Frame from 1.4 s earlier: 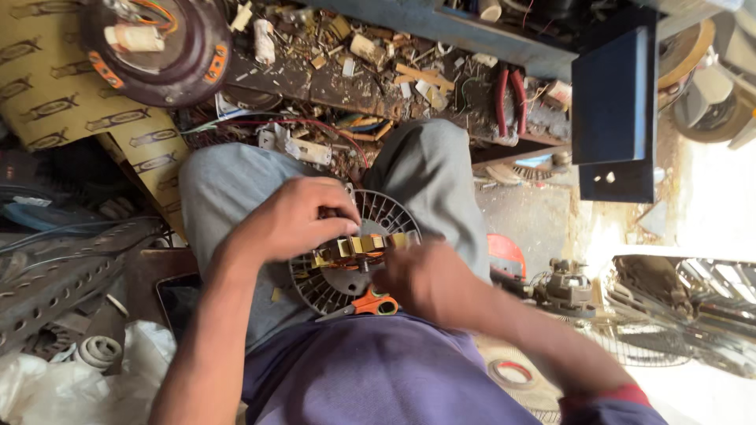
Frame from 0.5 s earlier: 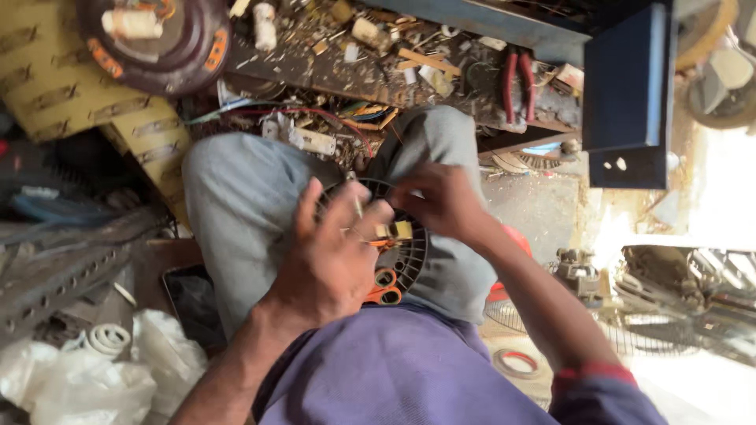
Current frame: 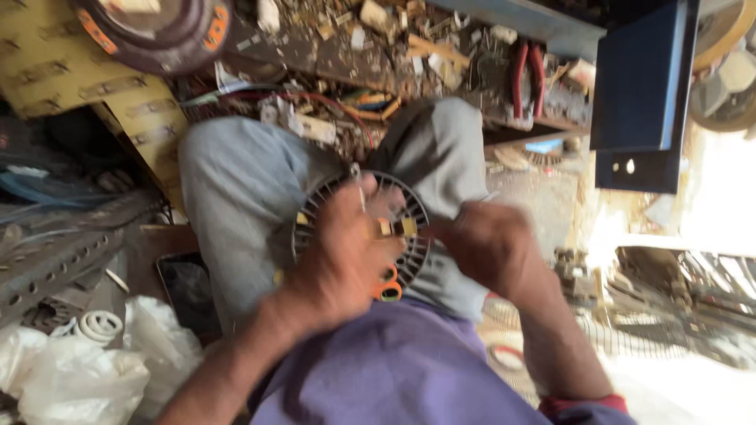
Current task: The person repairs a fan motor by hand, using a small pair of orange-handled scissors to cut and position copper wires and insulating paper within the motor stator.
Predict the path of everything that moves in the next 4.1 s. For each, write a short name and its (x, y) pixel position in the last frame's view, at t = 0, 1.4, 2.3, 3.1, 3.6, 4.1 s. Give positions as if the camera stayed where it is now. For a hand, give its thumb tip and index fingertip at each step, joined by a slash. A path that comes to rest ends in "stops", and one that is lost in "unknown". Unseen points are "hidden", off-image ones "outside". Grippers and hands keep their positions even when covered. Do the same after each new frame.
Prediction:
fan motor stator with shaft and yellow insulation: (366, 229) (371, 217) (386, 226) (384, 218) (363, 224) (370, 234)
thin copper wire strand: hidden (425, 157) (403, 204) (419, 119) (416, 194) (387, 172)
left hand: (388, 256)/(390, 241) (365, 231)/(346, 180) (386, 243)/(378, 215) (398, 236)/(393, 230) (395, 249)/(392, 247) (372, 209)/(376, 200)
right hand: (430, 255)/(425, 248) (429, 172)/(445, 136) (418, 223)/(408, 213) (410, 177)/(402, 170) (454, 221)/(453, 221) (410, 275)/(417, 274)

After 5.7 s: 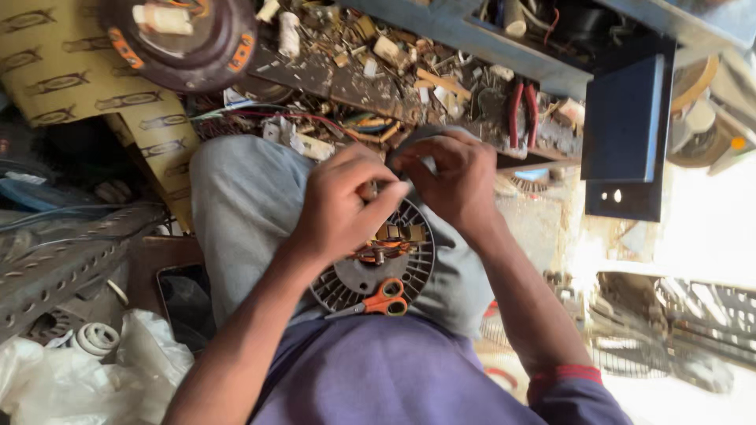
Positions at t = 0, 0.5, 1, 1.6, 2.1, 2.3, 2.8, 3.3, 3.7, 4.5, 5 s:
fan motor stator with shaft and yellow insulation: (379, 241) (383, 241) (388, 237) (396, 233) (376, 237) (387, 244) (385, 241) (378, 233) (382, 243) (374, 233) (380, 243)
thin copper wire strand: (390, 159) hidden hidden (420, 147) hidden hidden hidden hidden hidden hidden hidden
left hand: (395, 197)/(386, 191) (397, 275)/(398, 257) (397, 232)/(393, 227) (400, 255)/(402, 242) (401, 267)/(409, 256) (390, 222)/(384, 220) (401, 267)/(402, 254) (393, 249)/(394, 237) (396, 203)/(389, 194) (389, 247)/(389, 234) (380, 213)/(384, 205)
right hand: (406, 185)/(403, 178) (441, 226)/(442, 218) (412, 150)/(408, 146) (407, 198)/(409, 193) (439, 255)/(436, 248) (402, 194)/(404, 187) (424, 218)/(424, 212) (433, 272)/(425, 267) (413, 212)/(417, 205) (431, 266)/(424, 261) (405, 293)/(406, 288)

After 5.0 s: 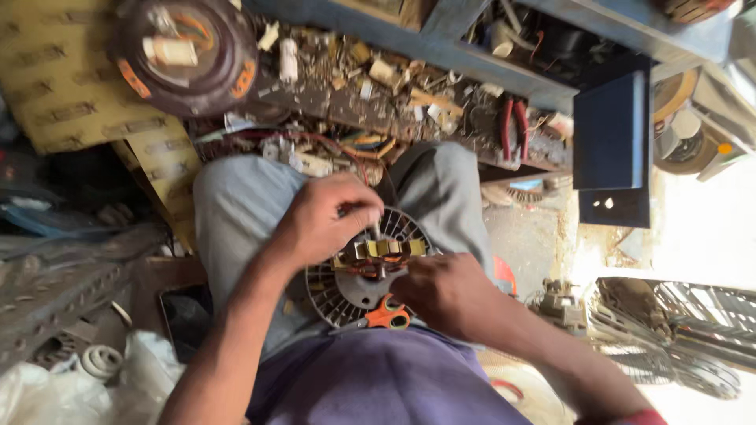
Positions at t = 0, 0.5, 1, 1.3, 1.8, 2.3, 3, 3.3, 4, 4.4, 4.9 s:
fan motor stator with shaft and yellow insulation: (379, 251) (376, 247) (383, 246) (383, 242) (366, 242) (376, 254) (370, 243) (376, 244) (385, 236) (375, 247) (379, 250)
thin copper wire strand: hidden hidden hidden hidden hidden hidden hidden hidden (418, 154) (387, 178) hidden
left hand: (379, 222)/(383, 215) (394, 218)/(385, 205) (396, 201)/(389, 200) (380, 230)/(392, 230) (362, 217)/(363, 209) (403, 212)/(376, 204) (376, 226)/(377, 218) (390, 262)/(382, 256) (406, 254)/(394, 254) (372, 208)/(374, 202) (382, 271)/(367, 273)
right hand: (403, 302)/(405, 296) (398, 230)/(393, 202) (407, 190)/(406, 184) (441, 288)/(426, 285) (403, 271)/(406, 260) (400, 203)/(402, 194) (398, 261)/(402, 259) (420, 221)/(423, 214) (417, 215)/(412, 199) (408, 293)/(409, 293) (400, 217)/(398, 209)

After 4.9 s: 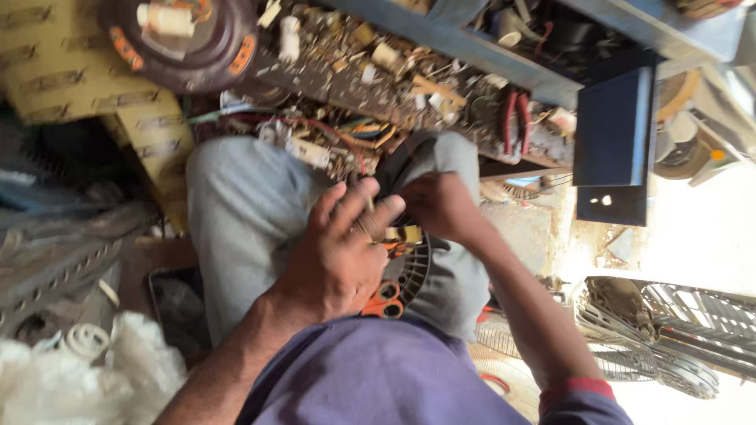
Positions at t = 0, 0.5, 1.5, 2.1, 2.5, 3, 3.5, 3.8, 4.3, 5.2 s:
fan motor stator with shaft and yellow insulation: (378, 237) (371, 226) (390, 227) (394, 225) (385, 229) (369, 233) (380, 239) (375, 223) (378, 230) (392, 228)
left hand: (381, 258)/(366, 260) (393, 234)/(394, 232) (401, 230)/(400, 223) (399, 247)/(402, 243) (378, 218)/(388, 209) (375, 210)/(377, 204) (408, 206)/(389, 194) (400, 238)/(401, 232) (371, 207)/(372, 200) (399, 254)/(389, 253)
right hand: (399, 203)/(397, 195) (443, 280)/(428, 275) (421, 149)/(411, 152) (405, 192)/(399, 183) (431, 274)/(426, 278) (389, 239)/(408, 232) (412, 161)/(417, 160) (439, 282)/(431, 281) (400, 269)/(411, 262) (413, 199)/(414, 193)

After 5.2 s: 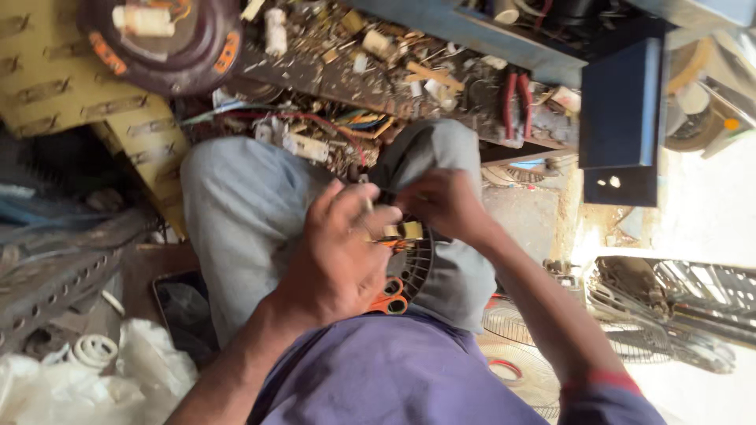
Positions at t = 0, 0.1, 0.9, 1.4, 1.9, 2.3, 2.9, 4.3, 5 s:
fan motor stator with shaft and yellow insulation: (376, 233) (372, 230) (352, 240) (364, 242) (367, 234) (353, 231) (359, 233) (369, 241) (374, 251)
thin copper wire strand: hidden hidden hidden hidden hidden hidden hidden (384, 204) (352, 152)
left hand: (383, 257)/(374, 257) (374, 205)/(376, 202) (365, 214)/(363, 208) (382, 202)/(365, 194) (378, 241)/(382, 234) (377, 239)/(375, 223) (367, 233)/(372, 234) (377, 273)/(380, 254) (383, 259)/(390, 248)
right hand: (398, 202)/(398, 196) (390, 177)/(387, 172) (385, 232)/(384, 224) (385, 179)/(387, 176) (384, 191)/(382, 181) (419, 243)/(410, 238) (423, 275)/(405, 280) (396, 219)/(398, 215) (397, 192)/(391, 198)

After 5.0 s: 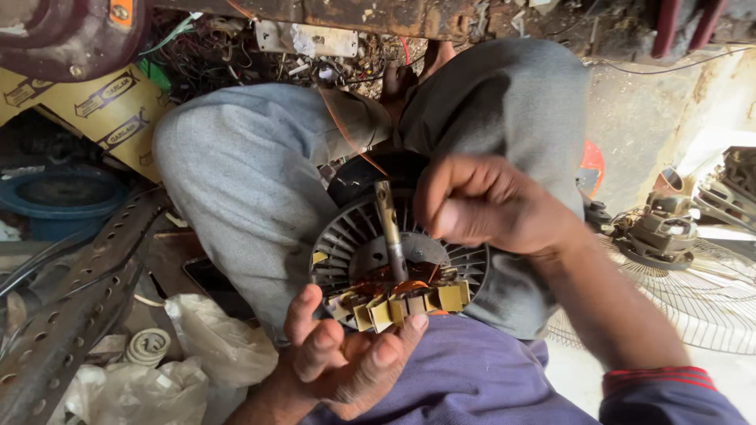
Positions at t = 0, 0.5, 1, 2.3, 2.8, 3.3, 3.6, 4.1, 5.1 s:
fan motor stator with shaft and yellow insulation: (398, 302) (393, 303) (397, 315) (410, 285) (383, 331) (395, 300) (384, 362) (378, 327) (383, 326)
thin copper wire strand: (357, 148) (355, 171) (392, 246) (407, 271) (463, 231) hidden hidden hidden (428, 272)
left hand: (412, 308)/(420, 304) (406, 310)/(408, 311) (403, 356)/(385, 348) (448, 241)/(434, 222) (418, 357)/(420, 342) (407, 272)/(393, 252) (409, 385)/(402, 380) (403, 339)/(404, 323) (409, 359)/(399, 344)
right hand: (431, 220)/(424, 220) (410, 284)/(392, 279) (447, 274)/(421, 265) (404, 275)/(423, 271) (494, 360)/(487, 356) (425, 307)/(413, 306) (448, 273)/(443, 267) (478, 315)/(469, 307) (446, 292)/(445, 277)

